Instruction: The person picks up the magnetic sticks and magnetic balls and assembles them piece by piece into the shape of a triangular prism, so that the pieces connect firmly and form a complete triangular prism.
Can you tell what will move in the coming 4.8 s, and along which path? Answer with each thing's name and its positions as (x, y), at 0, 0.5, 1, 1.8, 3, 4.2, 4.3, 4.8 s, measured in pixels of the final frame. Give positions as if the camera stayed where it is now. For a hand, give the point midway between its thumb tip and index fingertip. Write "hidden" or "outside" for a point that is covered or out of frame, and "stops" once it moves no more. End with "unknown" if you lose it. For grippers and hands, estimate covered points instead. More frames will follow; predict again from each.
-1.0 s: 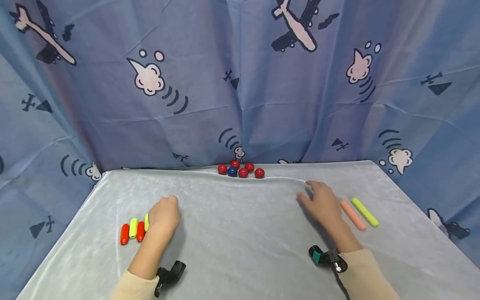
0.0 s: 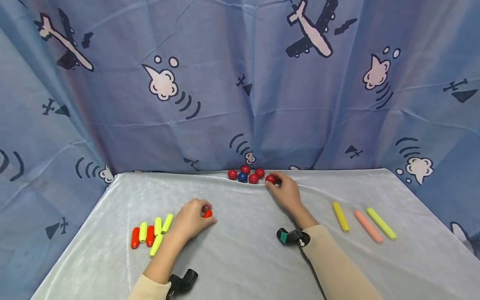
red magnetic ball: (271, 179) (271, 177) (270, 178) (268, 181) (270, 188) (278, 189) stops
red magnetic stick: (208, 214) (210, 212) (249, 191) (259, 189) (259, 189) (266, 176) stops
left hand: (222, 214) (222, 213) (261, 191) (270, 191) (264, 182) (265, 178) (263, 177) (259, 171)
right hand: (276, 177) (277, 176) (279, 174) (276, 176) (268, 188) (279, 178) stops

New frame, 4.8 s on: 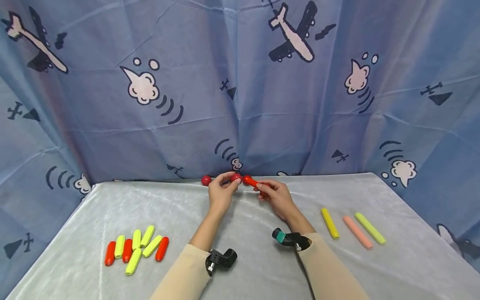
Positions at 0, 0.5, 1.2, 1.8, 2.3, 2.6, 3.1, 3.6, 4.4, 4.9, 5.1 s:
red magnetic ball: (264, 194) (262, 195) (265, 207) stops
red magnetic ball: (236, 178) (237, 178) (247, 182) (250, 181) (250, 181) (250, 181) (250, 181) (250, 182) (254, 181) (258, 180) (259, 180)
red magnetic stick: (251, 182) (249, 184) (257, 196) (258, 196) stops
red magnetic stick: (162, 248) (162, 248) (162, 248) (162, 248) (162, 245) (168, 239) (220, 206) (244, 192) stops
left hand: (246, 176) (246, 175) (251, 179) (195, 210) (174, 246) (179, 239) (230, 207) (253, 191) (253, 190) (204, 209) (177, 215)

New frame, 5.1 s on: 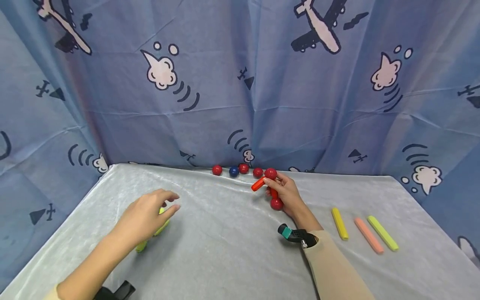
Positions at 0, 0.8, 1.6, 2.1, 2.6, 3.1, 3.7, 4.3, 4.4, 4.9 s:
red magnetic ball: (217, 170) (217, 170) (217, 170) (217, 170) (217, 170) (217, 170) (221, 168) (234, 173) (239, 178) (247, 186)
red magnetic stick: (123, 230) (123, 230) (127, 213) (148, 204) (179, 203) stops
left hand: (188, 203) (131, 223) (139, 212) (160, 204) (188, 202) (210, 184) (230, 170) (245, 173) (250, 178) (259, 185)

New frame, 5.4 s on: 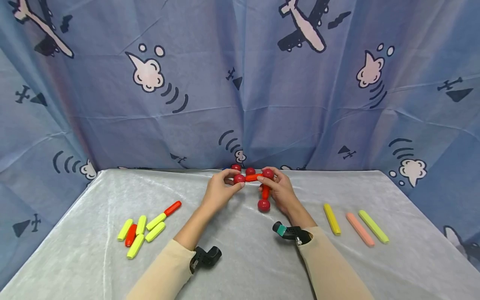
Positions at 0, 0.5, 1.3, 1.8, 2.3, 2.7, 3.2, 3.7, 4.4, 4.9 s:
red magnetic ball: (263, 205) (258, 203) (258, 164) (254, 175) (259, 172) stops
red magnetic ball: (268, 174) (270, 175) (272, 186) (268, 195) stops
red magnetic ball: (239, 179) (240, 170) (246, 196) (240, 190) (240, 196) stops
red magnetic stick: (265, 192) (263, 191) (264, 174) (261, 184) stops
red magnetic stick: (253, 178) (254, 173) (259, 192) (256, 192) stops
red magnetic stick: (173, 208) (173, 208) (173, 208) (173, 208) (173, 208) (172, 206) (176, 189) (212, 177) (243, 181) (246, 182)
short neon yellow magnetic stick: (155, 232) (155, 232) (155, 232) (155, 232) (155, 232) (155, 232) (165, 264) (181, 299) stops
left hand: (250, 178) (251, 169) (258, 199) (252, 192) (208, 188) (184, 207) (187, 191) (226, 176) (254, 178) (257, 180)

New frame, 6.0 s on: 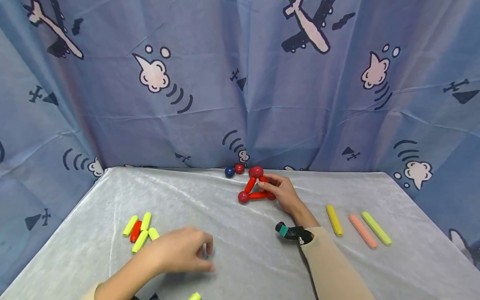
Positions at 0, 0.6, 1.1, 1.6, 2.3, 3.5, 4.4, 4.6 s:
red magnetic ball: (257, 172) (254, 171) (250, 191) (246, 198) stops
red magnetic ball: (271, 195) (270, 196) (272, 212) (266, 221) stops
red magnetic ball: (243, 197) (242, 197) (240, 216) (233, 222) (231, 218) stops
red magnetic stick: (264, 181) (262, 180) (259, 201) (256, 210) stops
red magnetic stick: (257, 196) (257, 196) (256, 213) (249, 221) stops
red magnetic stick: (251, 185) (249, 183) (246, 203) (240, 210) stops
short neon yellow magnetic stick: (195, 297) (184, 253) (179, 231) (176, 220) (238, 180) (249, 185) stops
left hand: (220, 263) (192, 298) (199, 235) (194, 223) (250, 177) (258, 185) (169, 237) (172, 241)
right hand: (267, 179) (264, 180) (262, 198) (258, 214) stops

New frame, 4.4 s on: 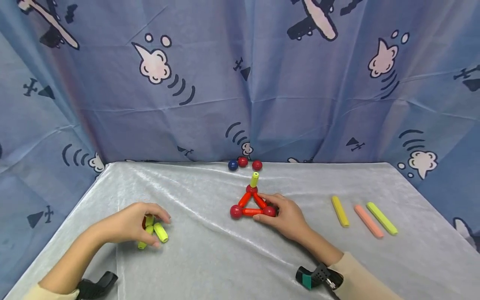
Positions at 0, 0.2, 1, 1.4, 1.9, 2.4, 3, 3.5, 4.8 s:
red magnetic ball: (252, 190) (252, 190) (252, 190) (252, 190) (259, 194) (265, 198) (268, 203) stops
red magnetic ball: (270, 212) (270, 212) (270, 212) (270, 212) (258, 223) (258, 224) (243, 221) (239, 216) (239, 216)
red magnetic ball: (236, 212) (236, 212) (236, 212) (236, 212) (231, 205) (234, 202) (239, 194) (243, 189) (243, 189)
red magnetic stick: (260, 201) (260, 201) (260, 201) (260, 201) (259, 209) (262, 211) (257, 211) stops
red magnetic stick: (253, 212) (253, 212) (253, 212) (253, 212) (245, 213) (246, 213) (241, 206) (242, 201) (242, 201)
red magnetic stick: (245, 200) (245, 200) (245, 200) (245, 200) (245, 199) (250, 199) (254, 198) stops
short neon yellow magnetic stick: (254, 179) (254, 179) (254, 179) (254, 179) (261, 184) (268, 188) (271, 195) stops
short neon yellow magnetic stick: (161, 232) (161, 231) (224, 197) (237, 201) (232, 194) (236, 192) (241, 183) (245, 179) (245, 179)
short neon yellow magnetic stick: (149, 221) (149, 221) (149, 221) (149, 221) (149, 221) (149, 221) (149, 221) (149, 219) (225, 193)
left hand: (175, 232) (178, 236) (234, 195) (246, 200) (242, 202) (242, 201) (234, 198) (165, 208) (237, 189)
right hand: (264, 205) (264, 205) (264, 206) (263, 206) (262, 211) (273, 198) (275, 201) (272, 202) (269, 203)

